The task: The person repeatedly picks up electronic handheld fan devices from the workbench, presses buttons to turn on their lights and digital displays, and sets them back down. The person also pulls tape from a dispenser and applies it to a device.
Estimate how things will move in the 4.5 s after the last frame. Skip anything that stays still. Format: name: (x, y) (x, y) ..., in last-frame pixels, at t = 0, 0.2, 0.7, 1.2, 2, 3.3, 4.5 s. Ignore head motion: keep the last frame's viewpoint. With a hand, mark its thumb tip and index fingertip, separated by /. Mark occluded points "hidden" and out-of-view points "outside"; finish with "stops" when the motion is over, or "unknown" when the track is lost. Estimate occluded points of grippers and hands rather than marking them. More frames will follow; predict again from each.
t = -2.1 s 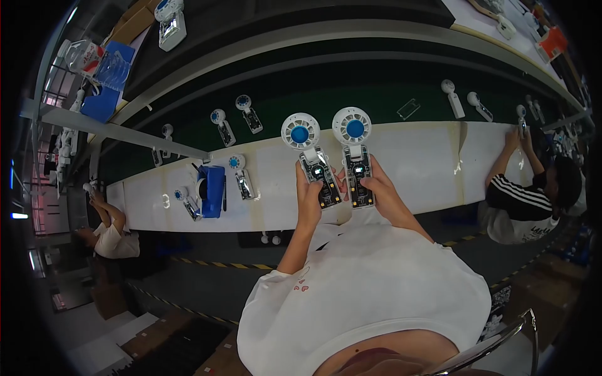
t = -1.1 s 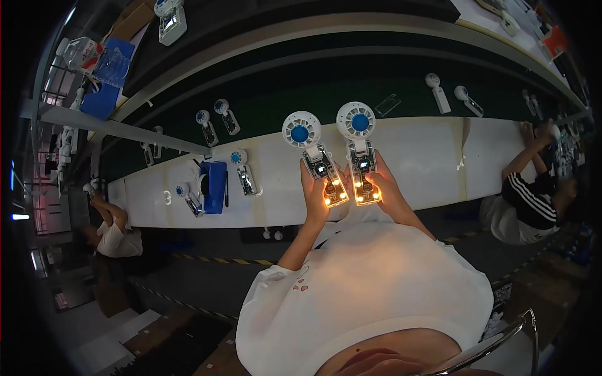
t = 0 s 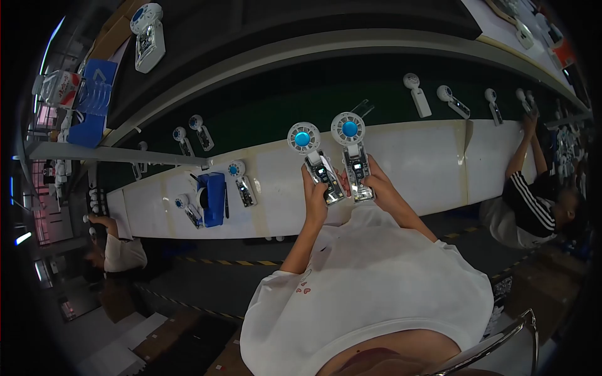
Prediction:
white handheld fan with blue hub: (315, 164) (317, 147) (317, 106) (293, 93) (178, 157) stops
white handheld fan with blue hub: (354, 155) (351, 144) (343, 108) (367, 63) (238, 158) stops
white handheld fan with blue hub: (417, 95) (417, 95) (417, 95) (417, 95) (385, 92) (325, 202) (315, 210)
white handheld fan with blue hub: (453, 102) (453, 102) (453, 102) (453, 102) (421, 96) (361, 196) (356, 197)
left hand: (324, 185)/(319, 161) (325, 175)/(318, 153) (321, 147)/(314, 130) (300, 121)/(281, 116) (383, 111)/(360, 93) (328, 195)/(324, 166) (325, 207)/(318, 178)
right hand: (364, 183)/(352, 157) (360, 174)/(349, 150) (350, 150)/(344, 132) (351, 113)/(365, 101) (420, 117)/(429, 103) (363, 192)/(358, 162) (363, 199)/(355, 173)

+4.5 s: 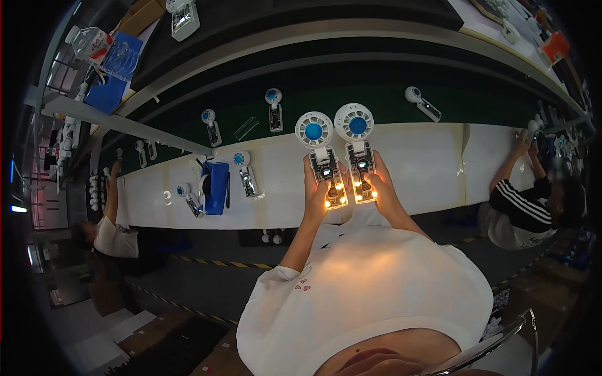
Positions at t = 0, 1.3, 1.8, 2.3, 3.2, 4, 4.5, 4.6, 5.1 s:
white handheld fan with blue hub: (324, 159) (331, 82) (333, 87) (307, 96) (238, 113) stops
white handheld fan with blue hub: (359, 152) (360, 81) (356, 82) (335, 85) (275, 100) stops
white handheld fan with blue hub: (423, 103) (423, 103) (423, 103) (423, 103) (335, 89) (306, 120) (341, 151) (348, 152) (367, 158)
white handheld fan with blue hub: (245, 173) (245, 173) (245, 173) (245, 173) (245, 173) (268, 175) (310, 167) (315, 166) (330, 165)
left hand: (330, 182)/(324, 155) (332, 166)/(327, 136) (332, 157)/(326, 132) (313, 135)/(301, 121) (271, 141)/(253, 133) (285, 178)/(274, 174) (316, 188)/(310, 166) (320, 187)/(315, 165) (334, 187)/(330, 165)
right hand: (366, 175)/(358, 153) (369, 164)/(360, 136) (362, 152)/(353, 132) (341, 128)/(339, 119) (338, 111)/(344, 98) (317, 147)/(324, 133) (354, 172)/(347, 154) (357, 172)/(352, 155) (368, 178)/(365, 158)

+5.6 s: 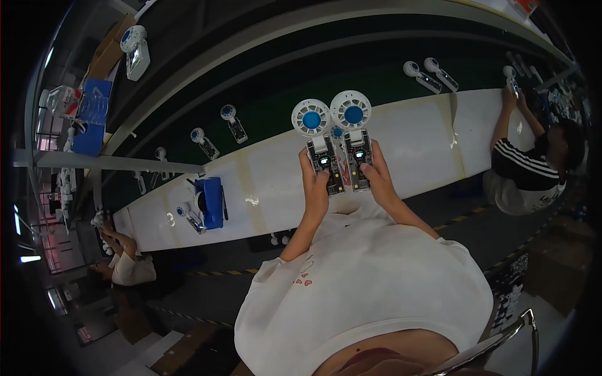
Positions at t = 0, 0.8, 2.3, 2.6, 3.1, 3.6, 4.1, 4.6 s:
white handheld fan with blue hub: (357, 140) (384, 126) (374, 82) (347, 74) (204, 126) stops
white handheld fan with blue hub: (319, 146) (329, 145) (313, 128) (292, 118) (268, 116) stops
white handheld fan with blue hub: (422, 77) (422, 77) (422, 77) (422, 77) (422, 77) (378, 70) (407, 59) (379, 174)
white handheld fan with blue hub: (441, 74) (441, 74) (441, 74) (441, 74) (441, 74) (419, 54) (452, 74) (418, 166)
left hand: (325, 172)/(316, 146) (335, 172)/(331, 149) (335, 142)/(314, 131) (308, 127)/(289, 123) (323, 103)/(308, 91) (356, 87)/(337, 102) (360, 102)/(349, 97) (342, 183)/(332, 147)
right hand: (361, 167)/(357, 142) (374, 164)/(366, 140) (354, 127)/(360, 107) (332, 103)/(343, 92) (392, 96)/(400, 85) (383, 98)/(385, 86) (384, 139)/(384, 129) (386, 178)/(378, 156)

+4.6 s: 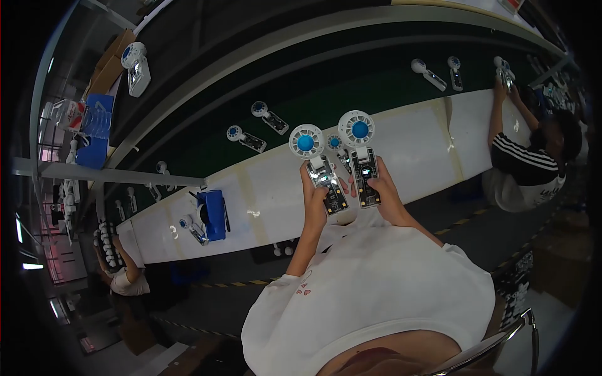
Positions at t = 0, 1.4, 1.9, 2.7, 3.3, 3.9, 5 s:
white handheld fan with blue hub: (317, 168) (296, 208) (310, 195) (305, 172) (300, 152) (254, 114) (224, 114)
white handheld fan with blue hub: (362, 159) (306, 236) (330, 236) (320, 164) (299, 113) (282, 99) (262, 106)
white handheld fan with blue hub: (429, 74) (429, 74) (429, 74) (429, 74) (429, 74) (429, 74) (357, 65)
white handheld fan with blue hub: (455, 73) (455, 73) (455, 73) (455, 73) (455, 73) (455, 73) (395, 55)
left hand: (326, 189)/(316, 155) (323, 200)/(310, 167) (326, 199)/(316, 163) (325, 196)/(316, 161) (321, 188)/(308, 155) (281, 136)/(262, 134) (340, 99)/(323, 100)
right hand: (370, 182)/(361, 161) (362, 191)/(356, 169) (365, 190)/(356, 164) (361, 186)/(354, 159) (357, 178)/(349, 149) (292, 136)/(302, 120) (363, 104)/(372, 93)

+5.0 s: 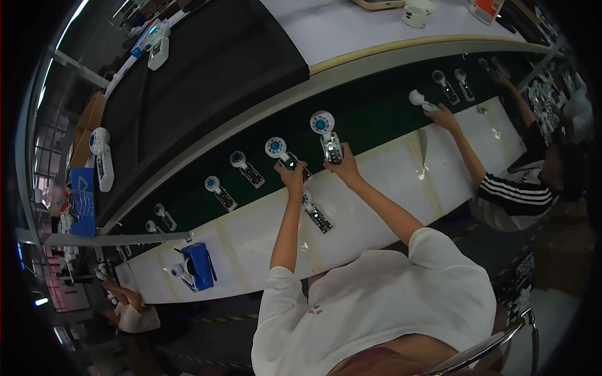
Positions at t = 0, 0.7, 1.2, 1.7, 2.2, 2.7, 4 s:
white handheld fan with blue hub: (286, 158) (277, 266) (231, 285) (233, 288) (247, 307) (240, 310) (201, 184)
white handheld fan with blue hub: (328, 138) (313, 261) (241, 292) (241, 298) (265, 322) (254, 324) (224, 170)
left hand: (302, 158)/(287, 159) (318, 244)/(297, 210) (295, 259)/(272, 227) (293, 264)/(267, 230) (302, 267)/(279, 232) (304, 269)/(282, 231) (263, 170)/(251, 167)
right hand: (325, 162)/(335, 148) (358, 228)/(342, 206) (328, 242)/(318, 218) (329, 245)/(318, 219) (340, 252)/(326, 221) (342, 255)/(324, 224) (283, 161)/(289, 160)

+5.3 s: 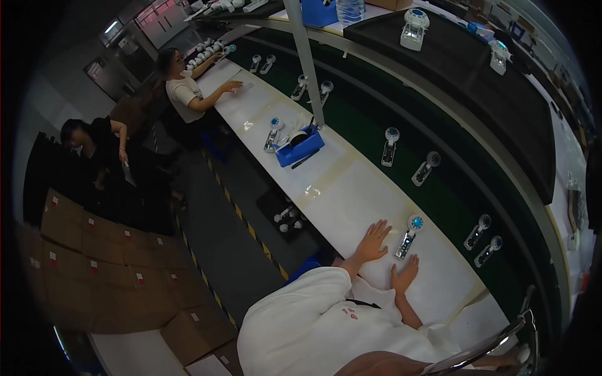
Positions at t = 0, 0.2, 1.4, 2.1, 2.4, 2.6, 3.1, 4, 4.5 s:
white handheld fan with blue hub: (408, 237) (408, 237) (400, 242) (389, 236) (394, 236) (397, 234) (406, 234) (426, 252) (434, 266)
white handheld fan with blue hub: (477, 232) (477, 232) (477, 232) (460, 207) (432, 236) (436, 246) (502, 282) stops
left hand: (386, 248)/(390, 226) (385, 250)/(390, 228) (407, 248)/(399, 239) (402, 249)/(390, 235) (404, 250)/(395, 234) (408, 251)/(396, 235) (409, 252)/(403, 234) (423, 268)/(420, 248) (414, 294)/(425, 268)
right hand: (394, 267)/(414, 256) (394, 267)/(416, 257) (470, 227)/(489, 232) (450, 215)/(459, 220) (420, 253)/(435, 252) (430, 252)/(447, 246) unknown

